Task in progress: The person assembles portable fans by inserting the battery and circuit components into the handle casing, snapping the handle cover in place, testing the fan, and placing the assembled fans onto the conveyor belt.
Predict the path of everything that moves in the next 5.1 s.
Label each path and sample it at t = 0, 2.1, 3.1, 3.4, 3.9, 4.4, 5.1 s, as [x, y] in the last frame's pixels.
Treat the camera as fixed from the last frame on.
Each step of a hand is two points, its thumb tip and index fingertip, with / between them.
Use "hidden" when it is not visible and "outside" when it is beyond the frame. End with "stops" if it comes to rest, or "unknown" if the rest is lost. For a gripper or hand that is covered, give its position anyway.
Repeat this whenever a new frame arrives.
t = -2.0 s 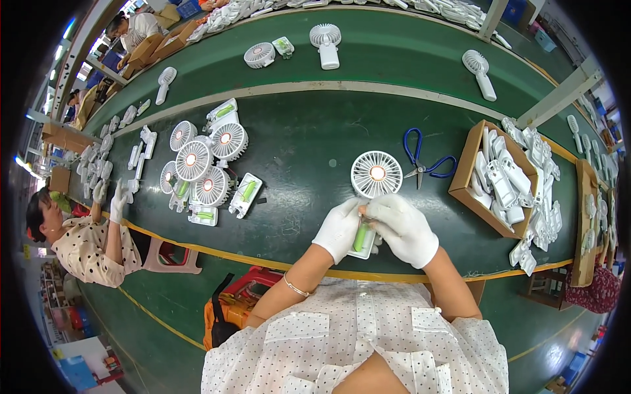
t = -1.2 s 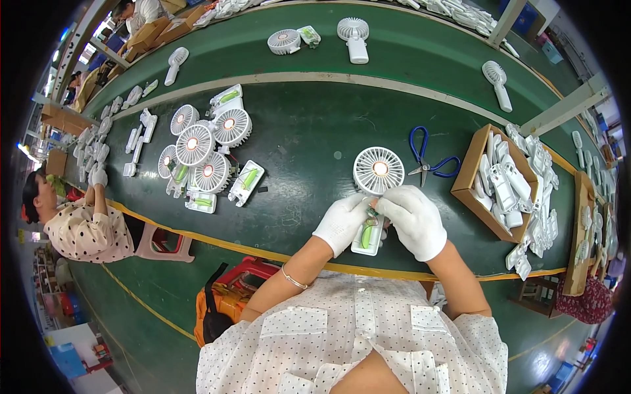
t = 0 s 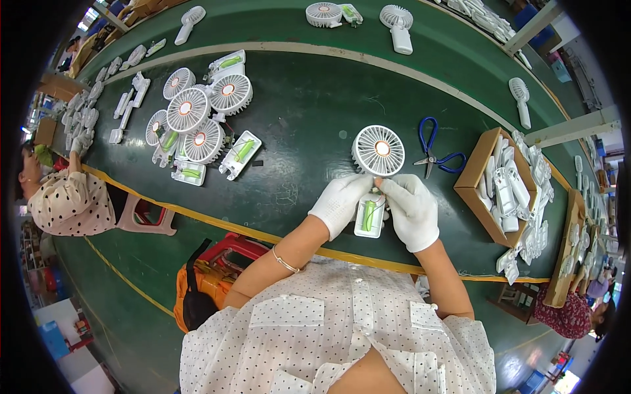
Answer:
white handheld fan: [376, 169] [363, 176] [348, 169] [334, 147] [336, 136] [357, 151] [373, 172]
white plastic handle cover: hidden hidden hidden hidden [408, 200] [375, 189] [376, 217]
left hand: [372, 182]/[380, 189] [372, 211]/[379, 197] [365, 207]/[373, 190] [363, 184]/[366, 163] [359, 179]/[363, 158] [368, 190]/[370, 173] [373, 204]/[377, 190]
right hand: [389, 194]/[379, 183] [394, 197]/[378, 182] [390, 205]/[392, 189] [504, 201]/[515, 183] [423, 219]/[427, 191] [380, 212]/[391, 181] [359, 233]/[356, 229]

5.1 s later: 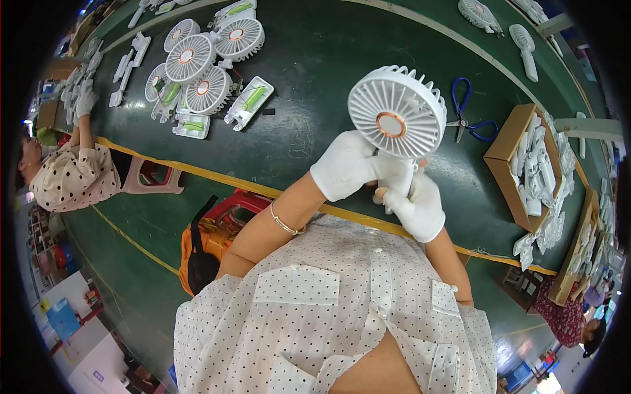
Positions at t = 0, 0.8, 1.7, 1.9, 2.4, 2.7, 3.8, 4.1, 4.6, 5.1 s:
white handheld fan: [396, 128] [391, 95] outside stops
white handheld fan: [241, 44] [241, 44] [245, 47] [295, 54] [390, 139] [460, 115] [416, 126] [421, 124] [407, 127] [402, 124]
white plastic handle cover: [397, 177] [413, 132] [463, 15] stops
left hand: [400, 162]/[404, 148] [378, 136]/[387, 114] [366, 139]/[380, 136] [358, 126]/[370, 118] [392, 187]/[400, 182] [389, 158]/[398, 157] [401, 139]/[402, 144] [405, 138]/[411, 149] [398, 138]/[403, 151] [394, 136]/[400, 148]
right hand: [381, 193]/[377, 188] [412, 129]/[400, 134] [291, 90]/[275, 85] [381, 86]/[364, 72] [415, 135]/[384, 129] [490, 122]/[458, 96] [416, 184]/[408, 171] [416, 169]/[418, 159] [414, 162]/[413, 153] [418, 171]/[415, 158]

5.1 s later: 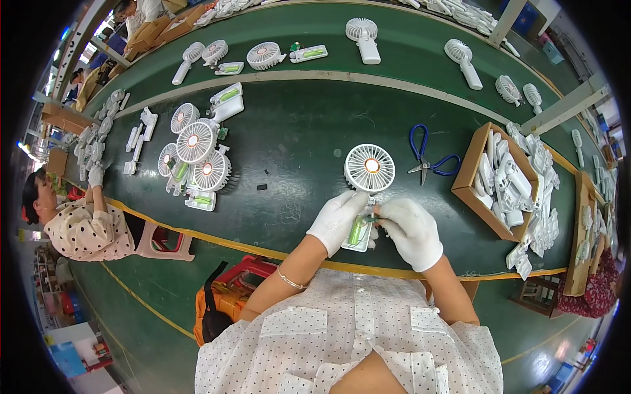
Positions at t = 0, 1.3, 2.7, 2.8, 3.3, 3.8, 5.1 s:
white handheld fan: [367, 183] [360, 185] [361, 167] [345, 166] [309, 162] [313, 165] [361, 180]
white plastic handle cover: hidden hidden hidden hidden [448, 181] [403, 202] [381, 218]
left hand: [365, 194]/[374, 203] [364, 207]/[367, 201] [361, 201]/[364, 182] [353, 199]/[354, 180] [342, 188]/[345, 168] [343, 187]/[341, 166] [365, 207]/[365, 185]
right hand: [390, 219]/[382, 209] [371, 214]/[365, 206] [427, 195]/[427, 181] [468, 178]/[472, 156] [470, 197]/[476, 172] [410, 215]/[415, 188] [358, 239]/[358, 226]

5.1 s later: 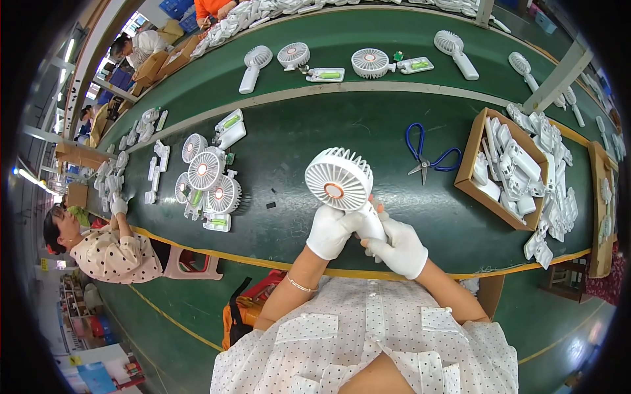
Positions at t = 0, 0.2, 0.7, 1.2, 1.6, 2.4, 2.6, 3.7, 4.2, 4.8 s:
white handheld fan: [346, 191] [346, 190] [334, 209] [361, 195] [342, 180] [259, 78] [226, 74] [276, 61] stops
white handheld fan: [297, 59] [297, 59] [297, 59] [297, 59] [297, 59] [297, 59] [297, 59] [329, 178] [417, 162] [389, 193]
white plastic handle cover: [370, 225] [371, 225] [374, 241] [376, 226] [369, 213] [274, 99] [274, 94] [274, 68] stops
left hand: [363, 215]/[366, 193] [367, 215]/[370, 192] [366, 230]/[381, 204] [380, 231]/[383, 209] [365, 211]/[374, 190] [292, 98]/[287, 100] [257, 80]/[239, 80] [383, 203]/[388, 194] [371, 197]/[380, 193] [388, 218]/[391, 207]
right hand: [364, 246]/[365, 234] [366, 246]/[366, 236] [380, 252]/[363, 258] [357, 246]/[356, 234] [363, 235]/[366, 216] [391, 213]/[385, 206] [379, 137]/[377, 129] [404, 181]/[383, 181] [442, 152]/[421, 144] [408, 181]/[399, 164]

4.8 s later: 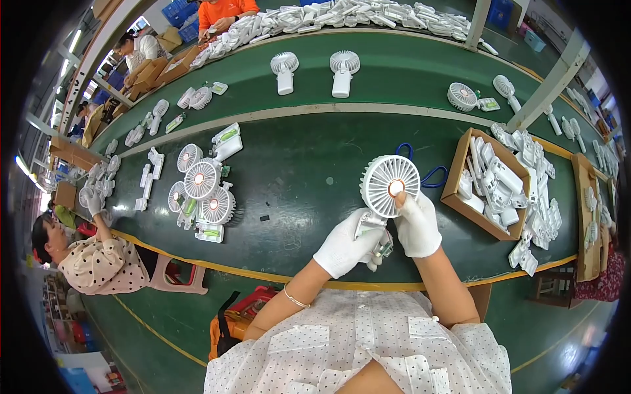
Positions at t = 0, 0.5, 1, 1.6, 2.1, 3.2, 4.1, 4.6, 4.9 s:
white handheld fan: [386, 200] [344, 190] [362, 206] [353, 202] [350, 203] [353, 206] [354, 198] [356, 198] [362, 200]
left hand: [379, 231]/[381, 221] [352, 208]/[359, 210] [364, 222]/[372, 221] [358, 212]/[370, 219] [354, 208]/[368, 217] [350, 209]/[364, 212] [356, 216]/[366, 207] [356, 219]/[368, 208] [363, 225]/[369, 218]
right hand: [398, 195]/[389, 180] [384, 228]/[380, 215] [371, 236]/[360, 225] [373, 229]/[369, 217] [377, 223]/[366, 213] [365, 239]/[356, 231] [381, 219]/[367, 203] [374, 225]/[363, 207] [373, 227]/[368, 203]

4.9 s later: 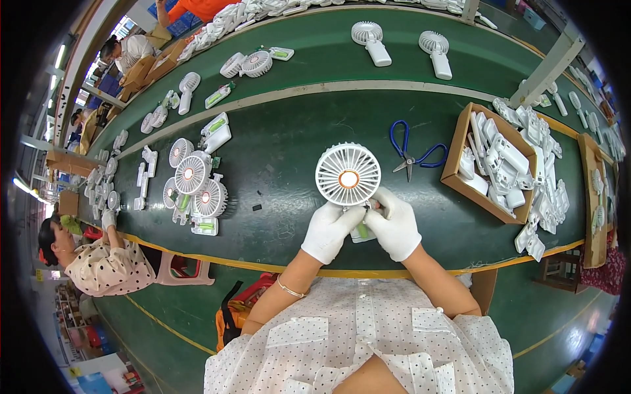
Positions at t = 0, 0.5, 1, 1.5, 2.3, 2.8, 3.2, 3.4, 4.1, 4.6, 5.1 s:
white handheld fan: [350, 186] [325, 171] [332, 181] [329, 174] [302, 173] [310, 171] [309, 173] [297, 190] [337, 184] [398, 87] [424, 43]
white plastic handle cover: hidden hidden hidden hidden [397, 193] [350, 198] [336, 191] [338, 200] [359, 216] [427, 109] [432, 57]
left hand: [358, 210]/[364, 203] [339, 182]/[346, 172] [351, 199]/[355, 185] [351, 200]/[349, 183] [335, 194]/[332, 178] [336, 198]/[332, 177] [339, 207]/[339, 173] [329, 205]/[327, 180] [354, 219]/[359, 194] [344, 193]/[353, 182] [346, 193]/[357, 184]
right hand: [369, 212]/[362, 187] [367, 208]/[365, 179] [368, 212]/[369, 208] [391, 200]/[391, 185] [414, 204]/[409, 186] [362, 219]/[361, 187] [347, 218]/[347, 195] [351, 226]/[342, 213] [353, 235]/[348, 241] [427, 117]/[429, 113] [343, 64]/[328, 58]

